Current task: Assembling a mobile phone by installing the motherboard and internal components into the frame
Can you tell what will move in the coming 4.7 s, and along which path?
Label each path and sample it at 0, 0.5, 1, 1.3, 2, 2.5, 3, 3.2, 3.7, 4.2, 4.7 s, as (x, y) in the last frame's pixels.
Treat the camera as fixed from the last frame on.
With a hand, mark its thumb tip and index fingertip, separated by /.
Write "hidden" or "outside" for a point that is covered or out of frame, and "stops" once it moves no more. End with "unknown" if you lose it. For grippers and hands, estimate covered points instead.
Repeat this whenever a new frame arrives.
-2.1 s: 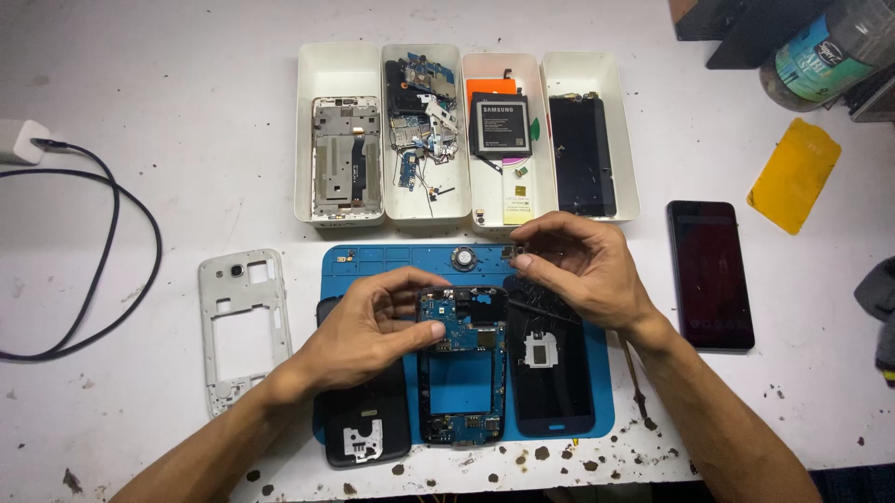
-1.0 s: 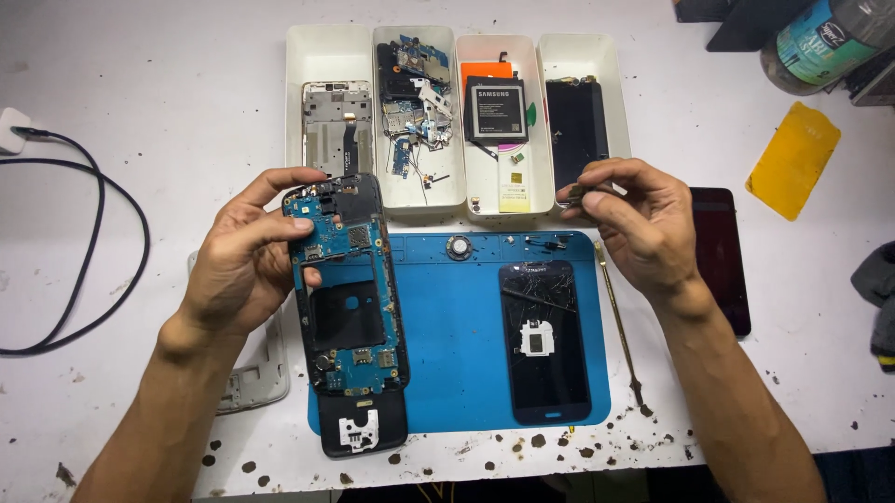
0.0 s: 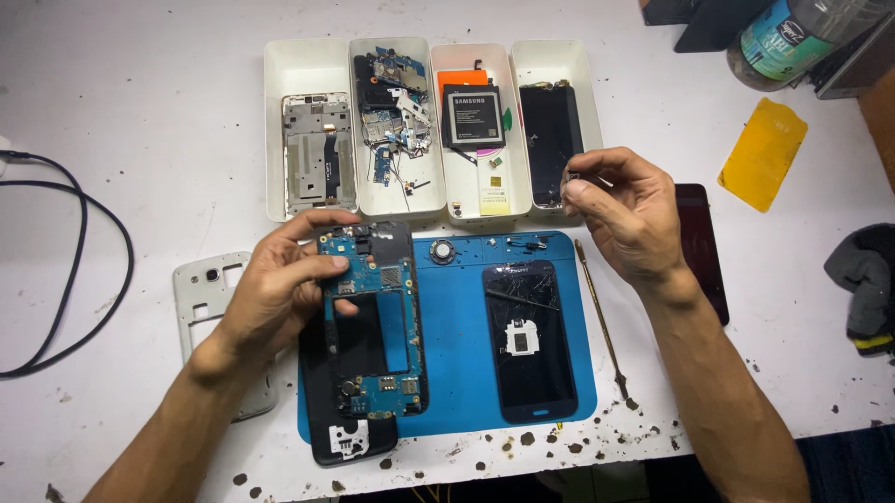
blue motherboard in black phone frame: (373, 319) (428, 352) (431, 350) (428, 348) (433, 348) stops
small camera module: (571, 179) (466, 275) (459, 283) (468, 272) (458, 279) (433, 294) (434, 322) (436, 322) (438, 315) (432, 301) (439, 303)
left hand: (348, 260)/(360, 215) (404, 311)/(415, 267) (402, 312)/(416, 268) (405, 309)/(416, 262) (404, 320)/(420, 264) (402, 326)/(424, 266) (403, 324)/(423, 265) (403, 321)/(422, 264) (401, 322)/(421, 264) (404, 326)/(426, 267) (404, 332)/(426, 271)
right hand: (575, 186)/(575, 161) (473, 281)/(463, 256) (469, 283)/(459, 264) (480, 270)/(464, 259) (467, 277)/(448, 267) (445, 295)/(432, 288) (442, 296)/(426, 291) (443, 336)/(442, 317) (445, 317)/(443, 311) (440, 304)/(434, 296) (446, 308)/(442, 299)

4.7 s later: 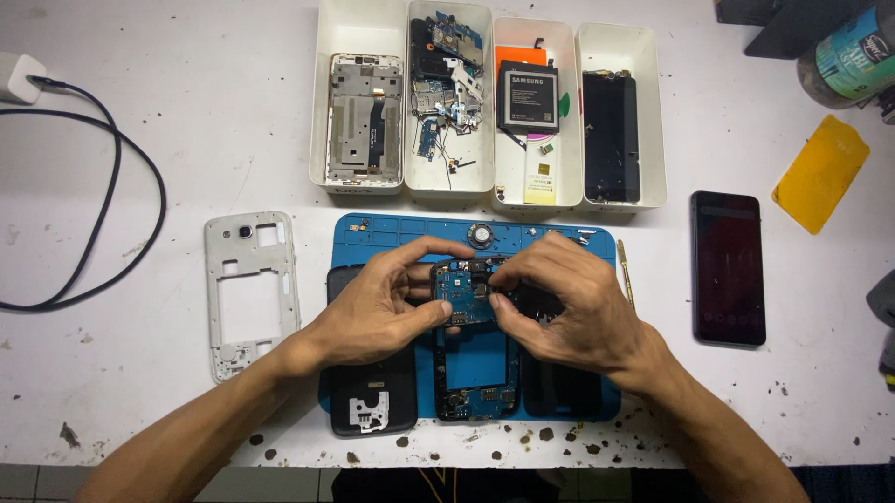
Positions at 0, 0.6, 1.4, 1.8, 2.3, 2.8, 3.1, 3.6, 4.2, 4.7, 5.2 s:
blue motherboard in black phone frame: (475, 338) (476, 345) (477, 349) (476, 349) (473, 350) (468, 353) (469, 355) (471, 356) (468, 347) stops
small camera module: (485, 289) (473, 287) (477, 287) (479, 287) (478, 291) (474, 291) (475, 293) (475, 295) (462, 294) (480, 282) (482, 280)
left hand: (444, 314)/(472, 255) (452, 305)/(469, 261) (458, 301)/(475, 264) (458, 308)/(478, 265) (451, 305)/(473, 269) (460, 301)/(472, 268) (453, 302)/(467, 273) (452, 305)/(468, 272) (440, 296)/(467, 257) (425, 307)/(472, 254) (426, 307)/(461, 262)
right hand: (491, 294)/(489, 285) (484, 292)/(475, 290) (481, 299)/(479, 258) (482, 297)/(483, 269) (483, 298)/(482, 268) (478, 302)/(477, 272) (479, 305)/(476, 275) (482, 305)/(479, 271) (477, 298)/(473, 286) (490, 289)/(491, 278) (493, 279)/(495, 271)

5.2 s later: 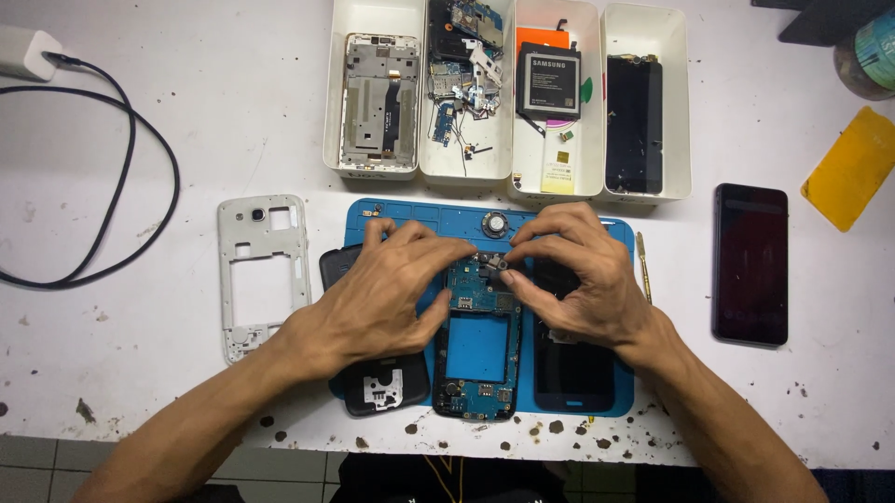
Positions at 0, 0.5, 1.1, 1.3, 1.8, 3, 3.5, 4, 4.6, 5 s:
small camera module: (496, 268) (612, 322) (595, 352) (594, 355) (582, 363) stops
black phone back cover: (375, 334) (376, 325) (385, 325) (392, 325) stops
left hand: (439, 295)/(475, 249) (379, 376)/(356, 298) (401, 412)/(398, 337) (403, 413)/(406, 336) (329, 245)/(348, 214) (382, 230)/(391, 222) (377, 218)/(395, 215) (366, 213)/(385, 203) (362, 231)/(377, 205) (348, 201)/(357, 187)
right hand: (508, 268)/(510, 260) (621, 337)/(623, 319) (601, 361)/(609, 344) (599, 366)/(609, 347) (592, 374)/(599, 348) (682, 223)/(686, 233) (615, 235)/(610, 230) (613, 235)/(613, 234) (589, 331)/(583, 316) (601, 356)/(598, 343)

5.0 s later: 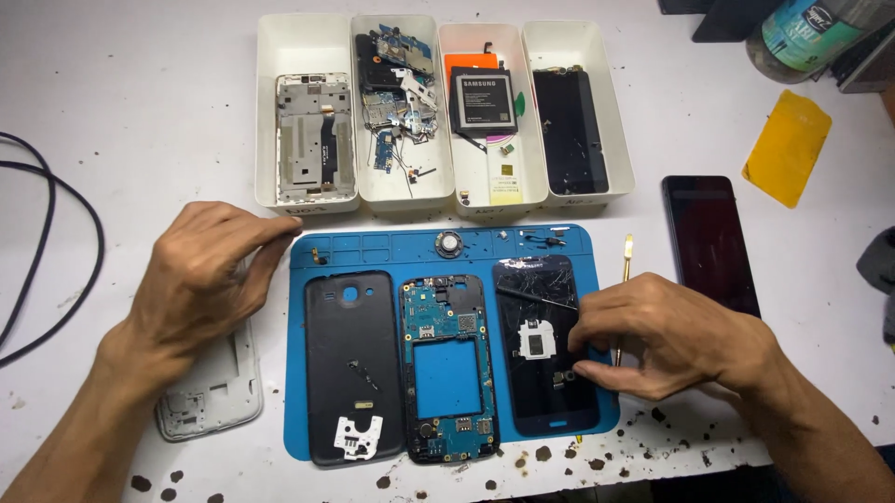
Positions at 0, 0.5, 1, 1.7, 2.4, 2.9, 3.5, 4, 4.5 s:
small camera module: (564, 377) (564, 377) (564, 377) (564, 377) (564, 377) (562, 377) (560, 373) (542, 335) hidden
white phone midframe: (210, 349) (210, 349) (210, 349) (210, 349) (208, 337) (214, 357) (227, 345) (323, 393) (477, 433)
left hand: (289, 241)/(296, 225) (293, 242)/(292, 224) (293, 240)/(293, 232) (253, 227)/(269, 209) (183, 306)/(178, 243) (189, 318)/(184, 280) (202, 276)/(216, 242) (303, 320)/(320, 290) (433, 380)/(451, 328)
right hand: (576, 369)/(570, 355) (568, 393)/(565, 360) (537, 359)/(537, 317) (539, 352)/(532, 309) (574, 399)/(577, 380) (569, 388)/(553, 375) (566, 385)/(558, 375) (545, 344)/(540, 328) (478, 363)/(461, 335)

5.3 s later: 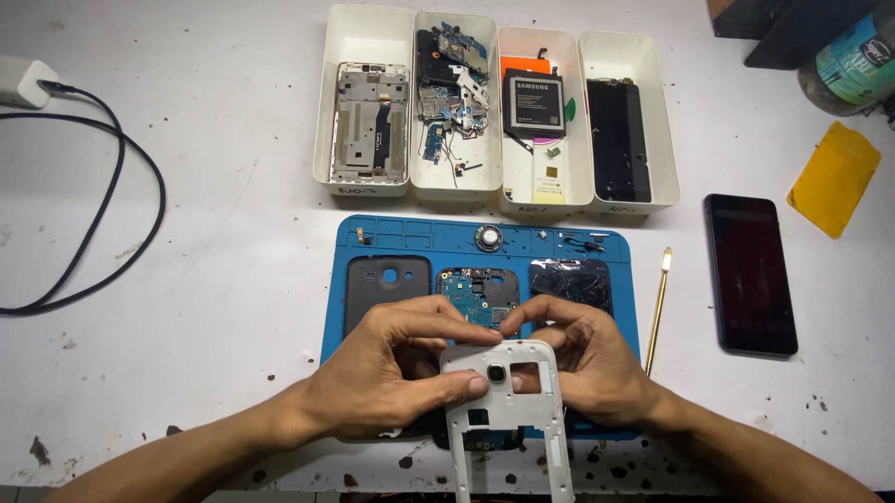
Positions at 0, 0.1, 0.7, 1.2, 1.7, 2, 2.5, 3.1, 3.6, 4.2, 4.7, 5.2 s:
white phone midframe: (508, 444) (507, 443) (504, 443) (509, 431) (579, 407) (704, 393) (675, 383) (510, 432) (536, 449) (536, 456) (366, 289) (302, 305)
left hand: (484, 385)/(502, 337) (483, 387)/(500, 335) (482, 389)/(500, 342) (488, 404)/(502, 365) (482, 473)/(538, 427) (496, 459)/(529, 437) (488, 427)/(516, 413) (479, 468)/(509, 412) (484, 451)/(499, 439) (484, 460)/(507, 445) (313, 251)/(343, 171) (264, 269)/(277, 219)
right hand: (508, 389)/(500, 336) (510, 386)/(504, 336) (526, 357)/(497, 318) (510, 387)/(504, 335) (594, 349)/(560, 318) (623, 291)/(607, 304) (621, 287)/(603, 295) (543, 378)/(522, 370) (584, 346)/(528, 409) (536, 410)/(526, 409) (567, 304)/(565, 278) (567, 284)/(561, 263)

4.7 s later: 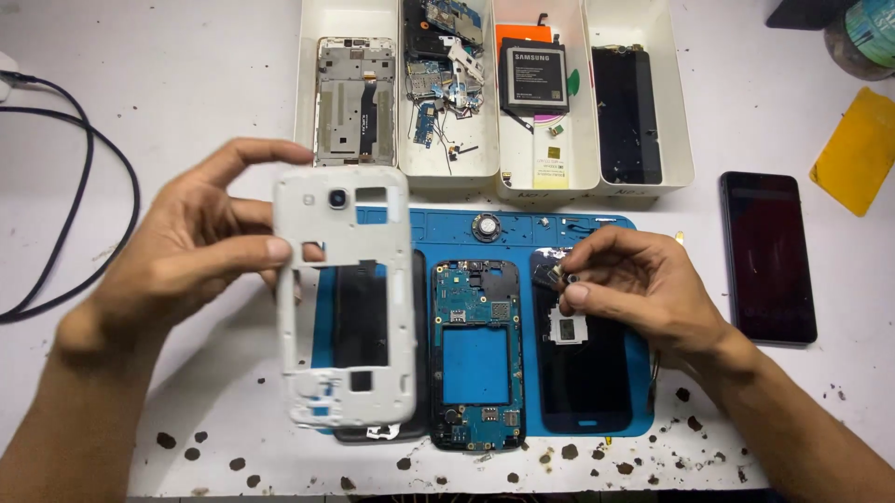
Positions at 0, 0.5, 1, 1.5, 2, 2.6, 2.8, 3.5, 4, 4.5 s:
small camera module: (561, 277) (555, 266) (601, 229) (594, 284) (601, 347) (596, 345) (596, 346) (596, 346) hidden hidden
white phone midframe: (344, 296) (284, 308) (284, 318) (274, 318) (271, 322) (269, 319) (271, 321) (273, 328) stops
left hand: (286, 255)/(317, 164) (243, 270)/(255, 216) (259, 304)/(256, 232) (253, 297)/(258, 228) (254, 303)/(261, 223) (249, 300)/(265, 217) (255, 299)/(264, 216) (325, 281)/(335, 235) (326, 255)/(349, 236) (336, 240)/(347, 219)
right hand: (568, 299)/(566, 271) (567, 277)/(560, 255) (605, 238)/(607, 201) (604, 292)/(587, 274) (618, 361)/(598, 331) (615, 355)/(597, 325) (624, 323)/(608, 301) (606, 305)/(591, 282) (572, 353)/(558, 306) (566, 352)/(552, 308)

